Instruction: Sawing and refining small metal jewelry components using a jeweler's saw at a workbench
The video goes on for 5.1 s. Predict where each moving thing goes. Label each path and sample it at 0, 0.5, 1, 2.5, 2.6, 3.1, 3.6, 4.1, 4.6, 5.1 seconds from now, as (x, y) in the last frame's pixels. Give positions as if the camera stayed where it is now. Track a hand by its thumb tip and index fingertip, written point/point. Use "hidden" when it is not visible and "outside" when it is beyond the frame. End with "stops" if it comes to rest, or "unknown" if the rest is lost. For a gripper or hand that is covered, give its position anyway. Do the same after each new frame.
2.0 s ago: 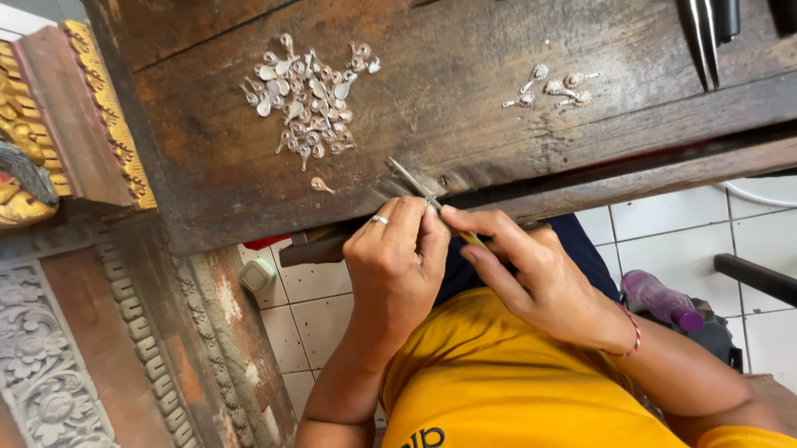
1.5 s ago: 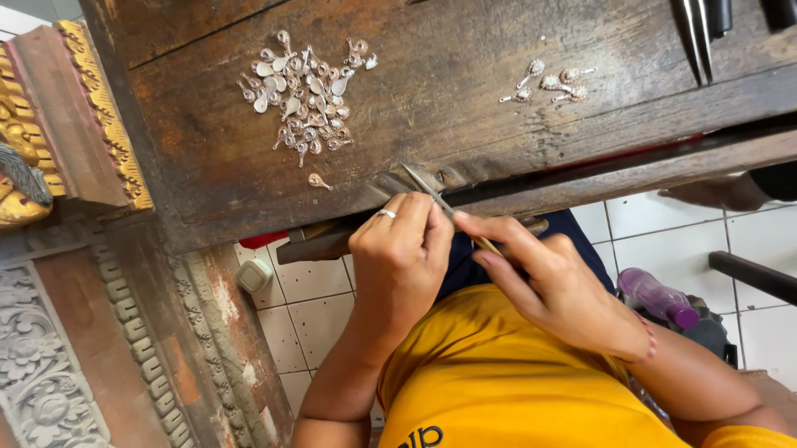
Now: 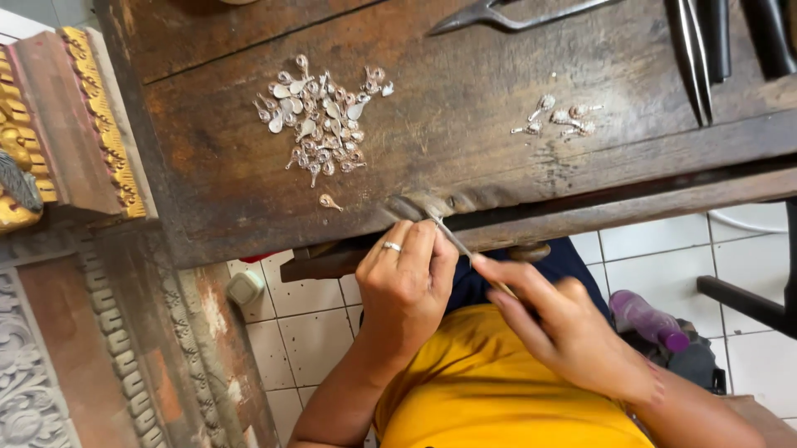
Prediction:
needle file with wooden handle: (474, 259) (510, 224) (540, 232) (496, 261) (489, 253) (494, 253) (493, 254) (527, 198) (519, 212) (514, 205)
small silver jewelry piece: (437, 220) (460, 253) (482, 248) (438, 222) (438, 220) (438, 219) (437, 220) (455, 245) (477, 255) (479, 262)
left hand: (426, 226)/(431, 250) (456, 265)/(468, 275) (472, 267)/(481, 250) (435, 229)/(439, 235) (438, 229)/(442, 233) (435, 227)/(441, 239) (437, 227)/(441, 237) (452, 260)/(456, 261) (472, 272)/(472, 260) (468, 272)/(471, 261)
right hand: (499, 303)/(477, 262) (474, 256)/(473, 245) (488, 255)/(493, 246) (520, 309)/(505, 263) (512, 293)/(494, 259) (524, 292)/(498, 263) (523, 288)/(495, 262) (500, 234)/(498, 215) (487, 248)/(482, 237) (488, 247)/(487, 239)

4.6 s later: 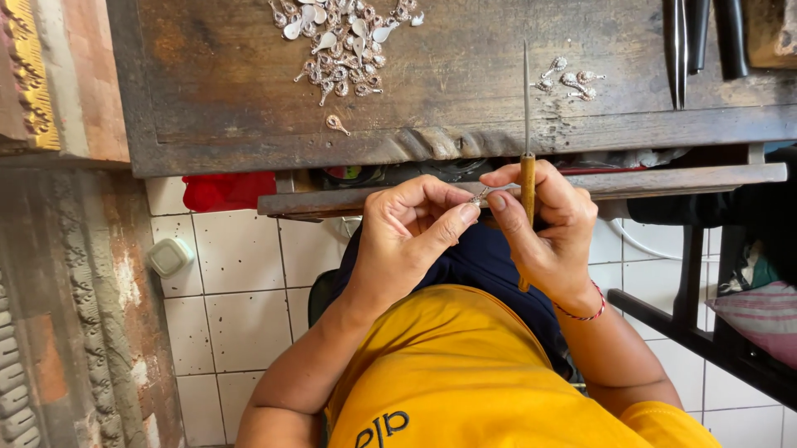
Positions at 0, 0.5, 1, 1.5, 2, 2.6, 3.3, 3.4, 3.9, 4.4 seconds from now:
needle file with wooden handle: (527, 158) (520, 154) (528, 150) (525, 157) (510, 167) (493, 144) (456, 160) (460, 174) (463, 185) (475, 196)
left hand: (475, 211)/(473, 203) (471, 211)/(471, 204) (478, 207)/(474, 194) (472, 199)/(469, 187) (466, 194)/(467, 185) (461, 186)/(468, 177) (450, 159)/(450, 169) (452, 161)/(450, 169) (455, 156)/(448, 171) (453, 154)/(445, 179)
right hand: (490, 191)/(486, 181) (490, 192)/(488, 186) (493, 185)/(489, 178) (488, 192)/(486, 183) (476, 195)/(474, 182) (472, 180)/(469, 174) (471, 202)/(469, 163) (474, 210)/(467, 176) (482, 218)/(473, 187) (491, 236)/(484, 197)

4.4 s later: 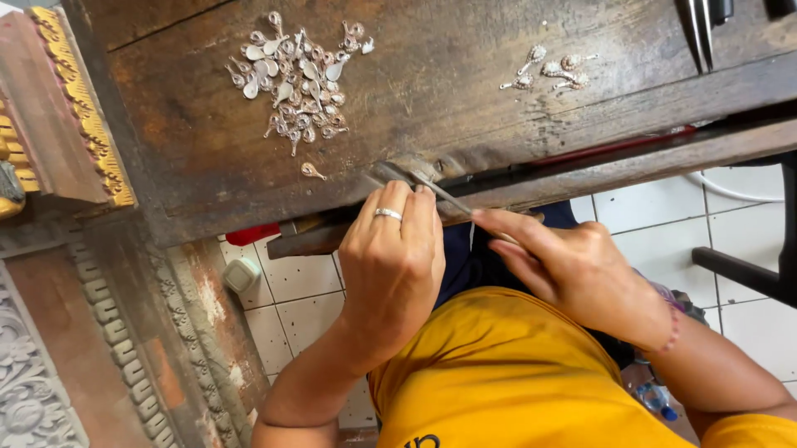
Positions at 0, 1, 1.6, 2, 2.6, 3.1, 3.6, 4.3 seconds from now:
needle file with wooden handle: (473, 214) (475, 218) (535, 163) (499, 163) (448, 179) (459, 192) (461, 193) (464, 168)
small silver jewelry piece: hidden hidden (446, 216) (458, 223) (426, 188) (429, 190) (431, 186) (432, 181)
left hand: (425, 190)/(424, 216) (424, 188)/(425, 219) (444, 229)/(440, 232) (453, 236)/(448, 241) (423, 199)/(425, 201) (426, 191)/(420, 218) (424, 190)/(423, 216) (423, 190)/(424, 213)
right hand: (499, 253)/(481, 216) (500, 260)/(482, 224) (502, 204)/(499, 182) (474, 210)/(471, 210) (472, 218)/(458, 178) (487, 225)/(469, 196) (489, 226)/(471, 197) (486, 208)/(470, 176)

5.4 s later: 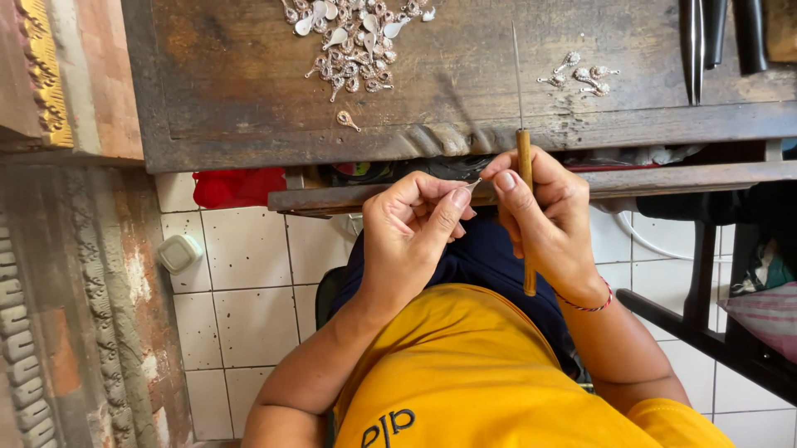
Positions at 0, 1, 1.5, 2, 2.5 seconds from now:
needle file with wooden handle: (523, 133) (488, 190) (483, 192) (483, 185) (467, 159)
small silver jewelry piece: (472, 185) (448, 154) (448, 151) (453, 145) (452, 142)
left hand: (463, 193)/(466, 190) (441, 161)/(447, 163) (441, 155)/(448, 174) (437, 155)/(455, 150) (443, 152)/(454, 159)
right hand: (503, 172)/(486, 175) (501, 226)/(486, 188) (506, 223)/(479, 196) (498, 226)/(493, 191) (484, 208)/(475, 167)

